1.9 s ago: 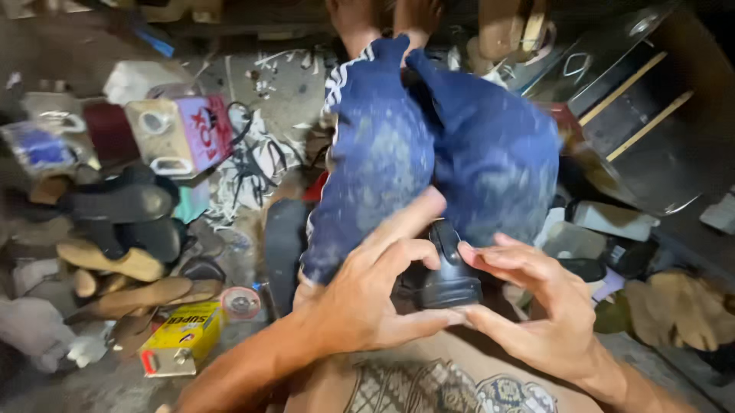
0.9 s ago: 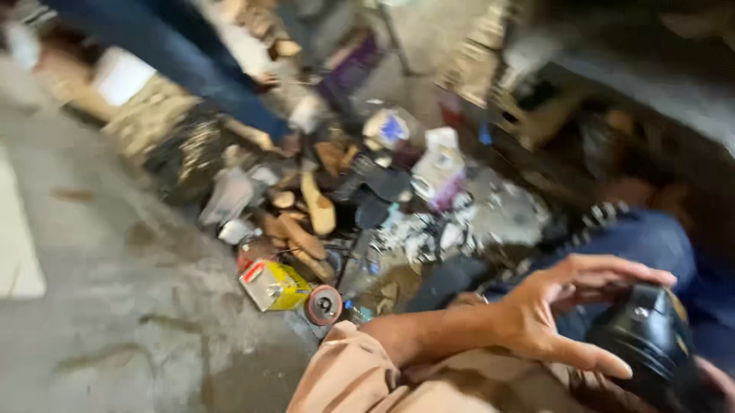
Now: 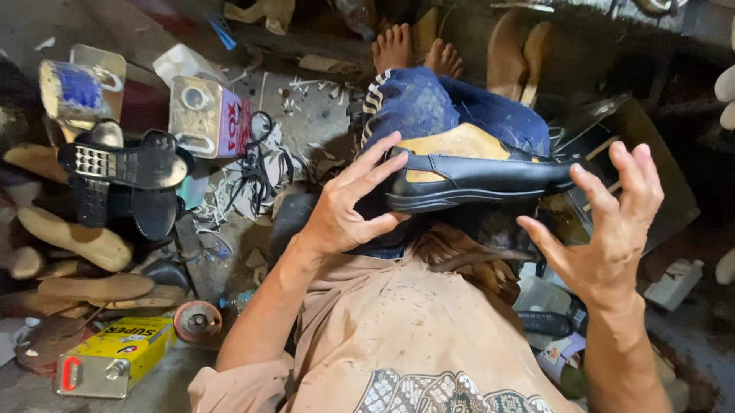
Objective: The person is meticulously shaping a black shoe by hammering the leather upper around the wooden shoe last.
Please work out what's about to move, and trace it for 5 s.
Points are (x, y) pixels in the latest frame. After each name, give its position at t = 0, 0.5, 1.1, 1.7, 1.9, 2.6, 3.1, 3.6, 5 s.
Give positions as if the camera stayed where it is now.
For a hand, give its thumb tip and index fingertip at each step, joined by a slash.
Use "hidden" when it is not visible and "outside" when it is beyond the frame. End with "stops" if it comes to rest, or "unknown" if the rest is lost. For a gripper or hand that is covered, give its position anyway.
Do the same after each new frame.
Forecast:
black leather shoe on wooden last: (480, 172) (477, 167) (473, 166) (488, 171) (485, 173) (484, 178) (502, 183) (503, 185) (443, 198)
left hand: (407, 215)/(406, 162) (424, 223)/(396, 147) (394, 207)/(388, 145) (462, 223)/(469, 162) (506, 212)/(528, 156) (502, 219)/(522, 166) (548, 215)/(554, 175) (557, 213)/(558, 177) (427, 257)/(391, 211)
right hand: (522, 219)/(578, 173) (539, 196)/(598, 153) (555, 192)/(622, 145) (536, 204)/(583, 168) (534, 208)/(578, 179) (520, 222)/(571, 143) (545, 216)/(588, 176) (537, 221)/(569, 175) (454, 249)/(484, 208)

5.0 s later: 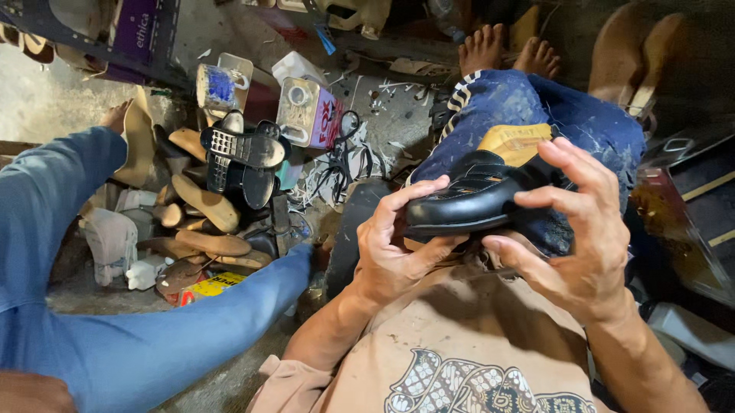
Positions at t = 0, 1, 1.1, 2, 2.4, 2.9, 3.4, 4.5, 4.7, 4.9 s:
black leather shoe on wooden last: (485, 186) (500, 188) (499, 192) (501, 175) (500, 180) (485, 176) (485, 181) (505, 179) stops
left hand: (460, 241)/(431, 192) (465, 250)/(439, 200) (457, 252)/(433, 206) (425, 221)/(405, 185) (444, 224)/(420, 181) (447, 220)/(428, 178) (444, 227)/(428, 187) (493, 215)/(491, 176) (496, 217)/(490, 181) (498, 215)/(490, 182)
right hand: (492, 239)/(526, 200) (464, 253)/(505, 184) (461, 257)/(499, 160) (570, 220)/(644, 154) (522, 223)/(561, 185) (491, 207)/(522, 191) (492, 223)/(499, 131) (501, 213)/(514, 205) (514, 215)/(511, 138) (510, 212)/(525, 156)

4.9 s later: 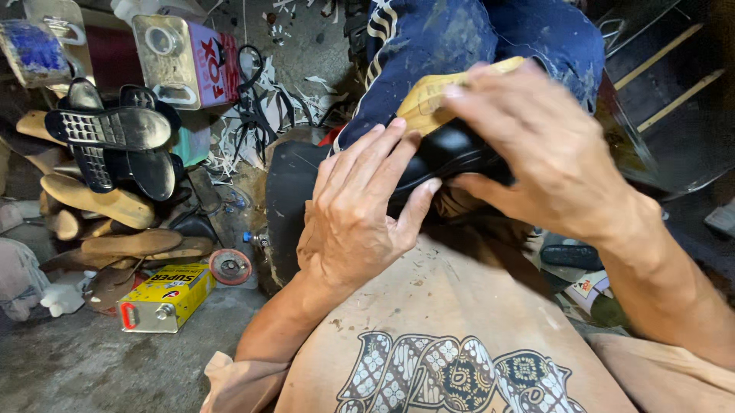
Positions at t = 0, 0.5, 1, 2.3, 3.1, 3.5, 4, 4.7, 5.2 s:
black leather shoe on wooden last: (436, 138) (457, 127) (455, 141) (460, 102) (465, 103) (469, 101) stops
cobbler's hammer: hidden hidden hidden (605, 217) (602, 268) (607, 252) (598, 272) (611, 258) (607, 223)
left hand: (433, 183)/(417, 143) (435, 182)/(421, 138) (439, 199)/(420, 155) (457, 78)/(452, 69) (460, 77)/(445, 62) (463, 82)/(424, 56) (465, 83)/(435, 59) (467, 91)/(430, 65) (473, 97)/(419, 68)
right hand: (447, 173)/(455, 103) (507, 167)/(555, 96) (491, 178)/(515, 110) (576, 202)/(561, 188) (542, 231)/(550, 210) (534, 225)/(541, 207) (536, 231)/(551, 209) (544, 220)/(558, 195) (534, 207)/(547, 196)

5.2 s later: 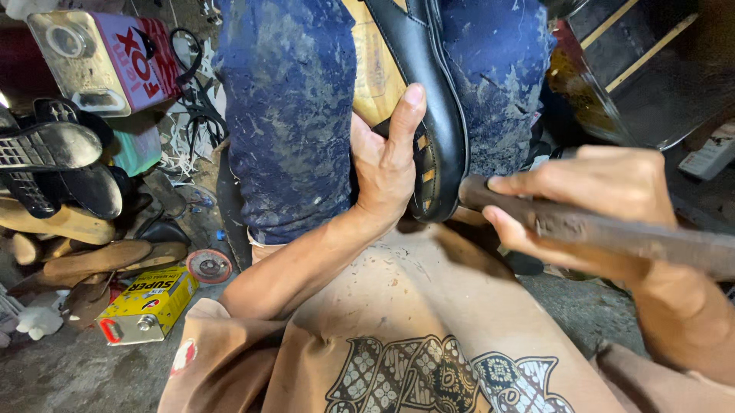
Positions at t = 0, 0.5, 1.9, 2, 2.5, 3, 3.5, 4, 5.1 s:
black leather shoe on wooden last: (413, 98) (433, 95) (421, 87) (420, 86) (424, 90) (427, 90) (426, 90) (425, 95) (433, 86)
cobbler's hammer: (565, 225) (607, 276) (597, 250) (592, 254) (592, 211) (599, 275) (576, 271) (634, 242) (606, 212)
left hand: (412, 97)/(352, 61) (427, 101)/(380, 42) (411, 106)/(373, 58) (414, 105)/(373, 57) (420, 106)/(384, 64) (418, 98)/(381, 50) (415, 97)/(387, 59) (411, 105)/(391, 63) (422, 119)/(388, 65)
right hand: (487, 217)/(501, 201) (529, 236)/(547, 206) (521, 219)/(531, 186) (511, 221)/(528, 190) (505, 199)/(521, 181) (512, 252)/(515, 222) (501, 226)/(515, 207) (549, 220)/(559, 194) (513, 202)/(527, 176)

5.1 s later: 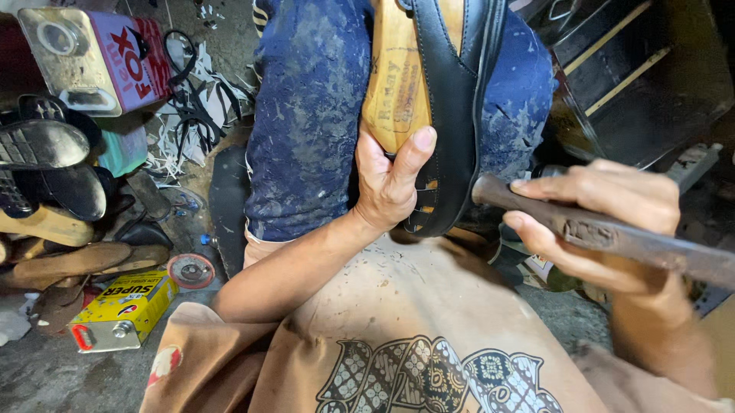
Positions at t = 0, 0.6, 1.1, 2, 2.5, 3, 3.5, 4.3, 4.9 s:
black leather shoe on wooden last: (434, 109) (438, 108) (439, 108) (440, 111) (445, 106) (447, 113) (430, 156) stops
cobbler's hammer: (590, 232) (590, 222) (606, 203) (585, 183) (608, 183) (596, 197) (574, 241) (567, 236) (598, 140)
left hand: (424, 139)/(392, 87) (427, 140)/(397, 91) (424, 140)/(401, 85) (426, 140)/(409, 92) (427, 138)/(414, 89) (429, 147)/(416, 99) (417, 187)/(407, 136) (418, 189)/(416, 149) (427, 188)/(414, 135)
right hand: (507, 220)/(520, 197) (512, 203)/(529, 179) (518, 195)/(527, 165) (504, 171)/(524, 158) (526, 167)/(538, 145) (498, 194)/(507, 162) (509, 217)/(519, 194) (510, 203)/(525, 182) (507, 157)/(518, 147)

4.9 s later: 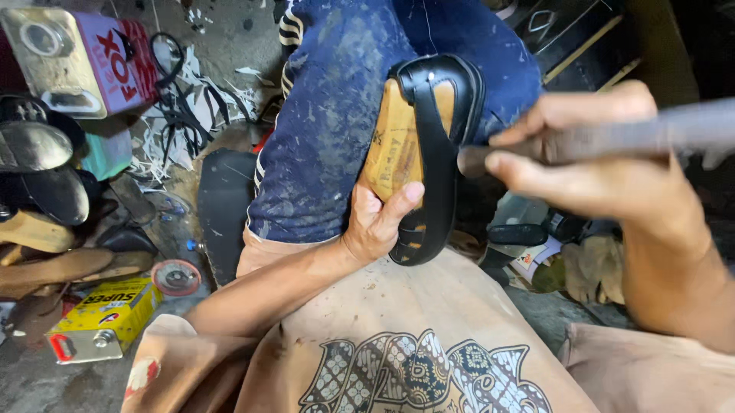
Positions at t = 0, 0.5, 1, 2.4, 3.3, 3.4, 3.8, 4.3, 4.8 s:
black leather shoe on wooden last: (423, 155) (428, 171) (421, 159) (422, 159) (425, 153) (428, 153) (427, 160) (517, 129) (507, 121)
cobbler's hammer: (574, 143) (580, 224) (544, 220) (553, 221) (596, 173) (607, 174) (666, 81) (620, 248) (598, 251)
left hand: (416, 189)/(403, 138) (421, 139)/(406, 122) (418, 137)/(397, 90) (418, 146)/(399, 87) (426, 146)/(409, 85) (428, 149)/(412, 85) (430, 154)/(422, 85) (509, 80)/(489, 95) (485, 67)/(478, 86)
right hand: (491, 160)/(501, 150) (522, 198)/(532, 180) (485, 192)/(500, 175) (490, 184)/(512, 168) (507, 151)/(526, 132) (519, 145)/(536, 127) (540, 134)/(545, 113) (569, 201)/(587, 185) (549, 207)/(570, 186)

